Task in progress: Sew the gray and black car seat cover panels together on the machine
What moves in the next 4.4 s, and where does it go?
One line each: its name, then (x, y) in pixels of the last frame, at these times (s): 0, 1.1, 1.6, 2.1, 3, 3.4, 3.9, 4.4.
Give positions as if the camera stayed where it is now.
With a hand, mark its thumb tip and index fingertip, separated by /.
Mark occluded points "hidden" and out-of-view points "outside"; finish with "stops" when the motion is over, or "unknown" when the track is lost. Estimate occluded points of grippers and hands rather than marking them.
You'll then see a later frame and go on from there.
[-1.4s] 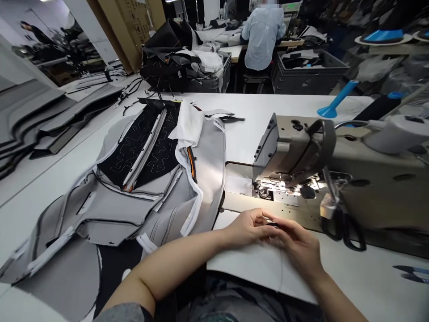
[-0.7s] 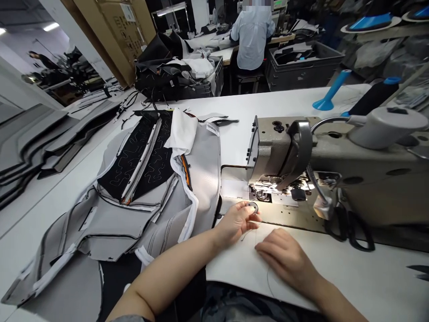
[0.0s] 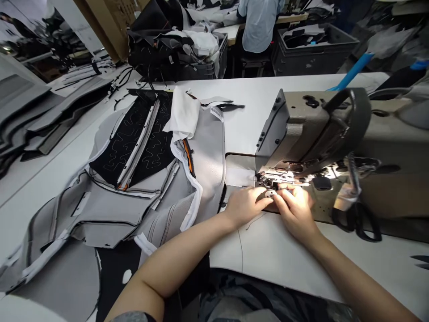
blue thread snips: (421, 261) (421, 261) (421, 261) (333, 233) (290, 203) (315, 197) (291, 192) (289, 194)
small metal bobbin: (271, 192) hidden (267, 183) (267, 183) (267, 183) (267, 183) hidden hidden
metal bobbin slide plate: (292, 189) (292, 189) (292, 189) (292, 189) (292, 189) (292, 189) (277, 186) (274, 186)
left hand: (271, 199)/(267, 195) (255, 195)/(264, 185) (270, 202)/(272, 206) (244, 185)/(244, 188) (244, 170)/(242, 175) (241, 167)/(239, 172) (242, 166)/(240, 171) (247, 167)/(240, 171)
right hand: (276, 194)/(273, 199) (267, 191)/(271, 182) outside (330, 239)/(320, 223) (293, 203)/(288, 193) (312, 201)/(309, 193) (292, 197)/(290, 185) (297, 197)/(290, 187)

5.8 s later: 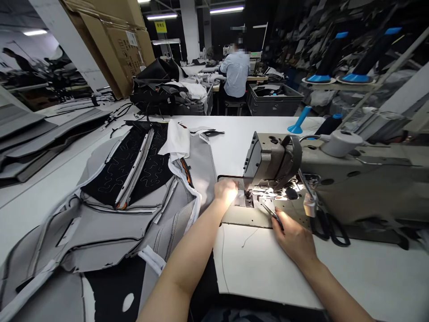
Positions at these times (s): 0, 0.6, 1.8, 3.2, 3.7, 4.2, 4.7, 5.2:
gray and black seat cover: (131, 207) (131, 207) (131, 207) (131, 207) (131, 207) (131, 207) (134, 216) (135, 217)
blue thread snips: (273, 216) (258, 216) (243, 197) (337, 254) (334, 252) (330, 250) stops
left hand: (238, 187)/(232, 188) (238, 181)/(233, 188) (236, 181)/(233, 189) outside/(333, 300) (242, 244)/(246, 238) (235, 248)/(225, 253) (209, 231)/(210, 222) (202, 215)/(196, 209)
right hand: (275, 219)/(273, 213) (264, 220)/(263, 221) (242, 193)/(243, 197) (345, 259)/(336, 251) unknown

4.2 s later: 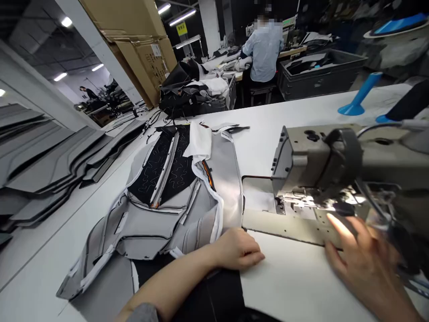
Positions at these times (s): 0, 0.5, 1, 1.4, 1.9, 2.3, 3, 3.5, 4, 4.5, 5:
gray and black seat cover: (164, 207) (166, 212) (167, 213) (173, 218) (174, 222) (184, 223) (194, 228) (192, 219) (193, 221) (193, 221) (194, 217)
black fabric panel: (208, 295) (208, 295) (208, 295) (238, 301) (226, 304) (267, 293) (300, 306) (289, 297) (291, 317) (293, 310) (268, 315)
left hand: (263, 259)/(251, 261) (232, 238)/(233, 228) (224, 219)/(218, 212) (228, 214)/(220, 216) (247, 214)/(251, 196) (263, 209)/(263, 193) (287, 226)/(283, 206) (284, 221)/(281, 207) (285, 224)/(279, 215) (282, 218)/(281, 215) (295, 260)/(292, 218)
right hand: (330, 241)/(331, 217) (329, 213)/(327, 202) (307, 228)/(298, 214) (252, 299)/(235, 273) (233, 303)/(235, 303) (262, 251)/(259, 256) (292, 271)/(283, 283) (288, 263)/(276, 272) (292, 267)/(280, 276) (291, 264)/(274, 267) unknown

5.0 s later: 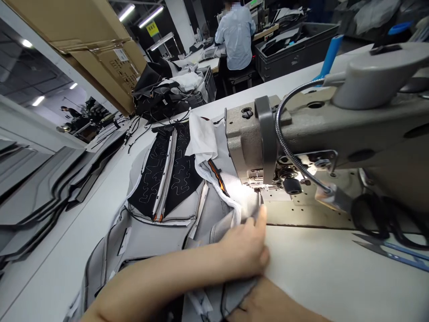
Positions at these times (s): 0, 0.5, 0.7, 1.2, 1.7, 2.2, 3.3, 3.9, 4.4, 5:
black fabric panel: (241, 314) outside outside (236, 321) (238, 312) (240, 313) (254, 301) (254, 302) (254, 308) (246, 291)

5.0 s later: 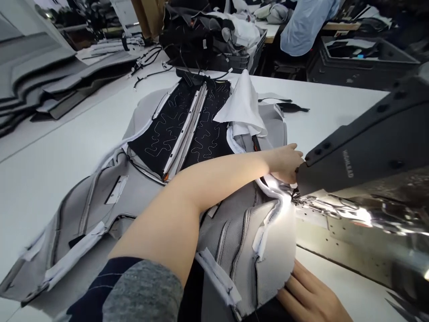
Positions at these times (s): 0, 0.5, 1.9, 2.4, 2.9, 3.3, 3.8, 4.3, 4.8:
gray and black seat cover: (174, 188) (174, 188) (195, 194) (230, 191) (211, 197) (200, 197) (199, 196) (200, 194) (223, 191)
black fabric panel: (265, 311) (270, 307) (260, 319) (263, 319) (266, 320) outside (274, 319) (279, 318) (275, 304)
left hand: (296, 180)/(299, 175) (289, 179)/(290, 175) (286, 257)/(288, 211) (303, 220)/(322, 212) (288, 237)/(296, 211) (287, 235)/(291, 204) (283, 234)/(290, 200) (286, 226)/(289, 209) (297, 218)/(305, 212)
right hand: (287, 300)/(267, 291) (281, 305)/(268, 288) (278, 312)/(252, 275) unknown

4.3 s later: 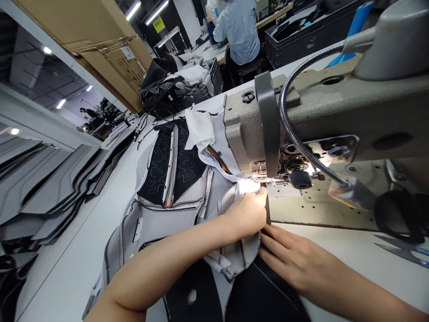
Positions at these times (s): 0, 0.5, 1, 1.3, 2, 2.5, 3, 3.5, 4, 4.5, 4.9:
gray and black seat cover: (182, 210) (184, 203) (184, 208) (183, 208) (184, 204) (184, 207) (183, 202) (184, 198) (188, 196) (192, 190) (189, 191)
black fabric panel: (261, 291) (255, 279) (265, 298) (265, 288) (263, 279) (273, 292) (266, 277) (271, 273) (270, 282) (274, 284) (270, 283)
left hand: (259, 211)/(265, 195) (256, 201)/(269, 193) (252, 220)/(263, 190) (255, 221)/(262, 191) (254, 202)/(269, 194) (255, 213)/(265, 192) (255, 216)/(262, 190) (254, 214)/(263, 191) (250, 212)/(266, 197) (241, 204)/(262, 193) (251, 209)/(262, 209)
right hand: (272, 260)/(261, 252) (275, 252)/(257, 241) (276, 259)/(257, 245) (281, 259)/(260, 250) (286, 252)/(262, 243) (282, 250)/(261, 241) (286, 243)/(260, 233) (284, 236)/(257, 225) (281, 250)/(259, 239) (290, 270)/(260, 248) (273, 253)/(254, 244)

